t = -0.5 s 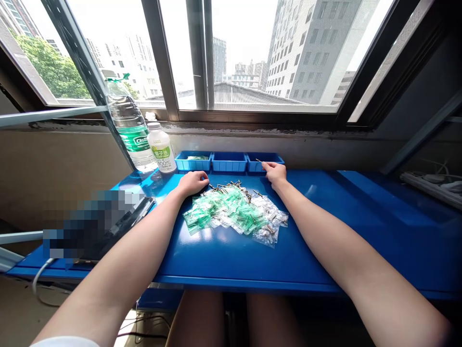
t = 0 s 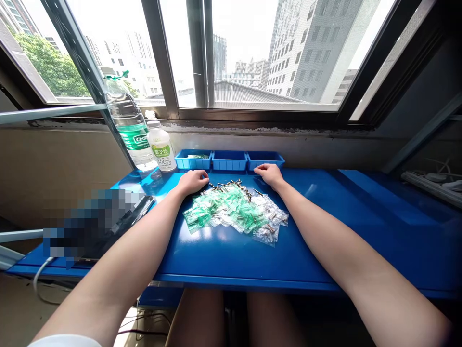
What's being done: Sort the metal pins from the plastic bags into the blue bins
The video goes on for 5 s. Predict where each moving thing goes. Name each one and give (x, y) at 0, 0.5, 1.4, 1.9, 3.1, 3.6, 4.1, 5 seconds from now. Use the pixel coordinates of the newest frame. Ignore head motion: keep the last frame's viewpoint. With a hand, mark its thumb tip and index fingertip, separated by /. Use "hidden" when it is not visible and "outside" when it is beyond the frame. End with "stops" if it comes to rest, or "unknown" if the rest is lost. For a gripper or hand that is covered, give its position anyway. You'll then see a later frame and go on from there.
small metal pin: hidden hidden (244, 175) (255, 172) (270, 159) (267, 159) hidden hidden
right hand: (253, 170)/(254, 171) (249, 180)/(248, 179) (247, 174)/(248, 175) (251, 166)/(255, 167) (269, 160)/(270, 159) (265, 159)/(265, 158) (274, 156)/(269, 167) (251, 183)/(258, 185)

